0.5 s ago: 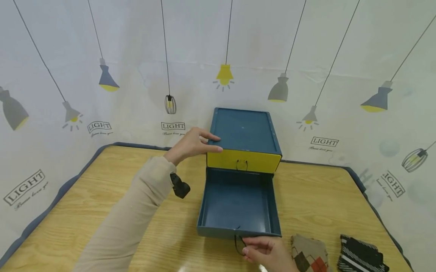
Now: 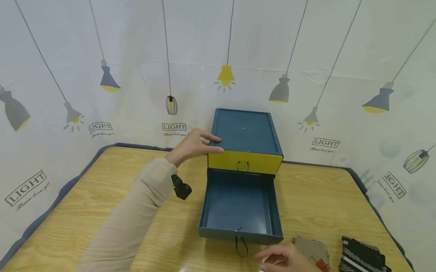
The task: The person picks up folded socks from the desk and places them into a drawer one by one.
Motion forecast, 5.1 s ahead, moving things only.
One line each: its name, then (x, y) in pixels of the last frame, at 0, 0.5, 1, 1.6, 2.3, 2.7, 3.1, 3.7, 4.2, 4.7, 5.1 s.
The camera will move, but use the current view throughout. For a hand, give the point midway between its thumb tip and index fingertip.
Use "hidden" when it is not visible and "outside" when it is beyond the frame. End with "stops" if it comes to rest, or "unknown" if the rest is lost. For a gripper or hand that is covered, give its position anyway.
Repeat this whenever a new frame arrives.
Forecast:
folded beige argyle socks: (312, 253) (312, 253) (311, 255) (310, 257) (312, 251) (305, 215) (250, 202) (235, 207) stops
right hand: (259, 252) (302, 226) (303, 233) (304, 237) (309, 222) (301, 189) (248, 180) (231, 188) (235, 188) (242, 186) (253, 213)

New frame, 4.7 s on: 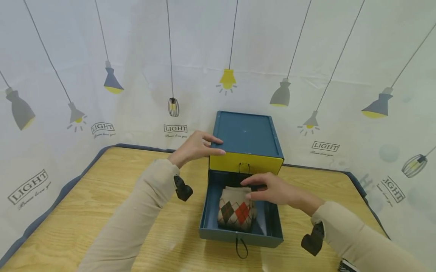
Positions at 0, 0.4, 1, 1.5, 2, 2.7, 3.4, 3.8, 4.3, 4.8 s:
blue plastic drawer: (241, 212) (241, 212) (241, 212) (241, 210) (240, 206) (241, 190) (240, 181) stops
right hand: (243, 187) (254, 214) (248, 248) (243, 244) (242, 234) (246, 199) (246, 184) (243, 193) (239, 195) (239, 209)

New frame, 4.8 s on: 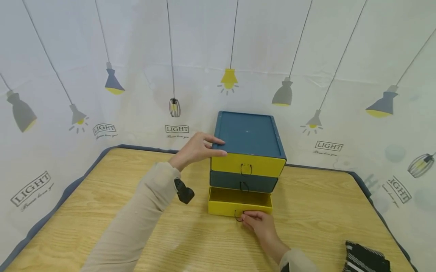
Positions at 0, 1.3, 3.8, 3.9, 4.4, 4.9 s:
yellow plastic drawer: (240, 204) (238, 222) stops
folded black socks with white stripes: (367, 260) (367, 260) hidden (353, 252) (309, 228) (260, 220)
right hand: (241, 210) (272, 246) unknown

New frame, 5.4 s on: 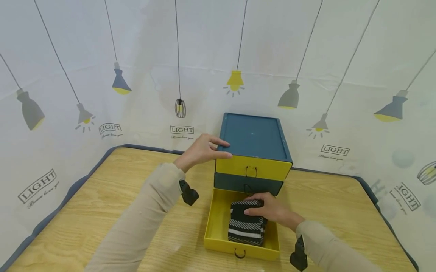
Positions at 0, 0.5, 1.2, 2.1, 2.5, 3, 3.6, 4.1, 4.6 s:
yellow plastic drawer: (242, 226) (242, 226) (242, 226) (242, 226) (242, 226) (242, 225) (243, 224) (243, 214) (244, 204)
right hand: (244, 202) (238, 204) (244, 202) (246, 243) (239, 264) (237, 253) (241, 249) (243, 229) (245, 209)

